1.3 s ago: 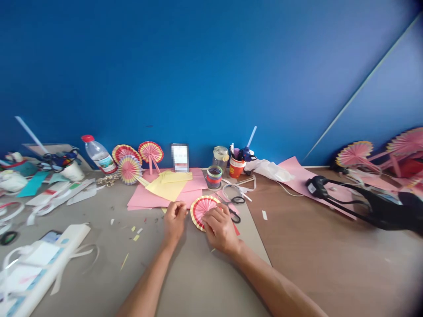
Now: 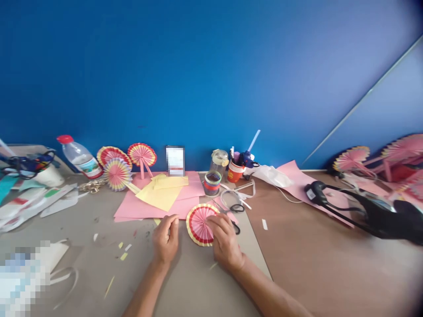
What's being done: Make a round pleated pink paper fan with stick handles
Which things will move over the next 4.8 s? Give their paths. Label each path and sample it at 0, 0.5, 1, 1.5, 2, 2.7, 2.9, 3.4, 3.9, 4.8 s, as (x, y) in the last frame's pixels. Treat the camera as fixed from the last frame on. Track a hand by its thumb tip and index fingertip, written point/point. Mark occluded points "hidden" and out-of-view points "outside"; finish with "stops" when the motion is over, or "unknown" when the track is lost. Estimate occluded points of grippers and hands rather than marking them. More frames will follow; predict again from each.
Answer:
round pleated pink fan with red and yellow rim: (203, 224) (203, 224) (203, 224) (203, 224) (203, 226) (204, 223) (197, 211) (187, 208) stops
small red paper rectangle: (225, 244) (225, 244) (225, 244) (225, 244) (225, 244) (225, 244) (225, 244) (225, 244) (219, 242) (214, 253)
left hand: (177, 221)/(180, 217) (180, 224)/(186, 224) (183, 224)/(189, 225) (184, 225)/(189, 226) (184, 222)/(189, 221) (180, 219)/(180, 212) (174, 216)/(175, 212) (171, 215)/(165, 210) (174, 216)/(173, 215) (183, 222)/(186, 222)
right hand: (216, 231)/(202, 225) (230, 204)/(223, 200) (212, 185)/(220, 171) (217, 188)/(222, 176) (210, 218)/(204, 217) (212, 203)/(211, 198) (210, 196)/(211, 193) (209, 198)/(204, 192) (208, 228)/(210, 225) (212, 255)/(206, 237)

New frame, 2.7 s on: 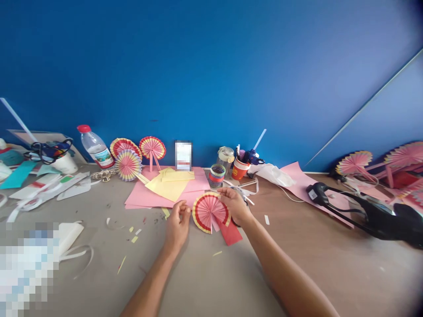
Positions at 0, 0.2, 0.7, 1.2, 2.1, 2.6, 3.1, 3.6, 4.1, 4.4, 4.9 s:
round pleated pink fan with red and yellow rim: (211, 211) (205, 200) (196, 197) stops
small red paper rectangle: (231, 232) (231, 232) (231, 232) (224, 231) (219, 240) (219, 241) (224, 240) stops
yellow paper sheets: (170, 183) (170, 183) (170, 183) (170, 183) (170, 183) (170, 183) (167, 182) (172, 169) (169, 174) stops
left hand: (188, 208)/(187, 202) (183, 205)/(182, 202) (178, 204)/(173, 200) (182, 205)/(181, 205) (190, 211)/(193, 212) (186, 209)/(189, 209) (157, 203)/(157, 200) (152, 203)/(153, 200) (153, 194)/(154, 188) (158, 190)/(157, 186) (153, 191)/(154, 190)
right hand: (218, 196)/(217, 191) (216, 188)/(217, 186) (214, 191)/(210, 186) (213, 219)/(215, 217) (217, 243)/(211, 227) (217, 225)/(211, 224) (164, 205)/(170, 190) (183, 173)/(183, 175) (182, 176)/(181, 178) (182, 175)/(182, 178) (185, 176)/(185, 178)

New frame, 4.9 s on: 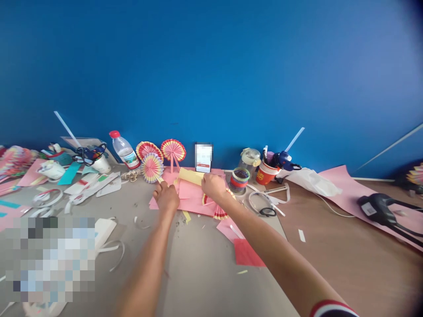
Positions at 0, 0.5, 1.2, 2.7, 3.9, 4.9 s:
pink paper stick handle: hidden hidden (204, 198) (228, 207) (222, 224) (227, 220)
pink paper stick handle: hidden hidden (202, 204) (207, 215) (218, 221) (215, 229)
left hand: (175, 192)/(175, 191) (177, 192)/(178, 193) (202, 209)/(198, 213) (212, 214)/(214, 218) (222, 220)/(224, 223) (210, 213)/(209, 212)
right hand: (205, 179)/(206, 181) (194, 192)/(197, 185) (199, 201)/(205, 209) (225, 211)/(224, 206) (221, 214)/(219, 213) (234, 210)/(233, 214)

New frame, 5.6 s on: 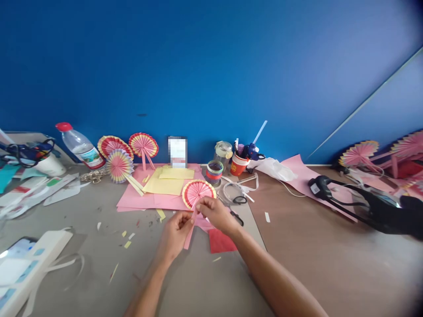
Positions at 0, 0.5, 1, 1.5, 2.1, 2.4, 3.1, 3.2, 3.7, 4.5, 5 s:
pink paper stick handle: (190, 231) (205, 252) stops
thin white tape roll: (233, 192) (233, 192) (231, 192) (239, 181) (198, 207) (208, 196) (202, 203) (200, 204) (202, 203) (199, 215) (210, 207)
left hand: (194, 218)/(193, 224) (199, 236)/(201, 239) (201, 230)/(202, 236) (199, 227)/(201, 232) (192, 220)/(191, 212) (192, 220)/(196, 220) (190, 220)/(189, 207) (192, 223)/(189, 204) (195, 224)/(197, 212) (187, 217)/(186, 217) (191, 220)/(190, 224)
right hand: (198, 205)/(197, 209) (252, 185)/(246, 187) (225, 195)/(229, 198) (242, 181)/(238, 182) (200, 217)/(196, 220) (210, 207)/(206, 204) (204, 217)/(201, 216) (203, 218)/(199, 216) (203, 216)/(199, 215) (201, 221)/(196, 222) (211, 217)/(214, 218)

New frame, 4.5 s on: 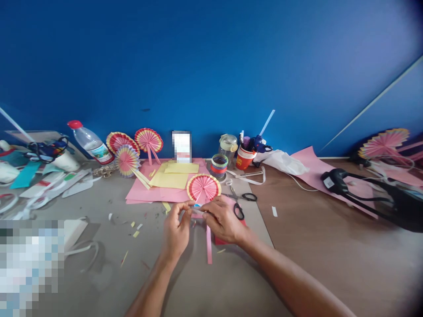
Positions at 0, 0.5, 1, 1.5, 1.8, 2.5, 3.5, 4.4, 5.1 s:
thin white tape roll: (202, 206) (213, 199) (209, 199) (221, 189) (219, 189) (215, 190) (248, 169) (244, 193) (244, 193)
short white tape strip: hidden hidden hidden hidden hidden (213, 204) (198, 200) (197, 200) (203, 201)
left hand: (191, 209)/(190, 209) (195, 211)/(194, 215) (191, 209)/(190, 212) (191, 211)/(191, 214) (192, 212)/(191, 214) (194, 216)/(196, 220) (188, 211)/(188, 212) (184, 207)/(192, 208) (194, 214)/(201, 206)
right hand: (204, 213)/(200, 213) (214, 209)/(217, 210) (220, 208)/(212, 206) (221, 198)/(215, 197) (224, 198)/(215, 195) (227, 200)/(216, 194) (254, 176)/(251, 161) (212, 203)/(210, 206) (208, 206)/(205, 212)

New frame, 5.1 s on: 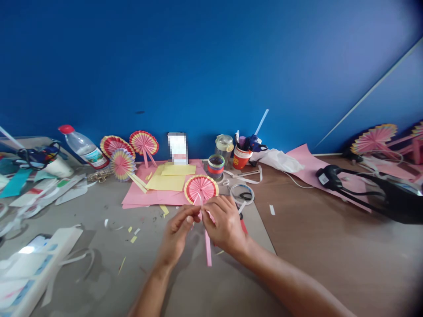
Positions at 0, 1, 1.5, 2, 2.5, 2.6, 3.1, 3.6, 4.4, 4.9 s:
short white tape strip: (201, 203) (202, 209) (203, 210) (205, 211) (201, 210) (201, 210) (200, 209) stops
left hand: (191, 217)/(198, 208) (193, 219)/(201, 208) (191, 216)/(199, 207) (193, 217)/(201, 208) (191, 214)/(198, 212) (191, 214)/(197, 213) (193, 216)/(199, 209) (194, 216)/(200, 211) (196, 215)/(194, 218) (205, 230)/(201, 235)
right hand: (205, 208)/(203, 214) (205, 207)/(203, 211) (205, 207)/(203, 212) (208, 209)/(204, 214) (208, 213)/(205, 218) (208, 212)/(204, 217) (205, 211)/(201, 216) (207, 211)/(204, 218) (204, 213)/(203, 223) (213, 219)/(189, 216)

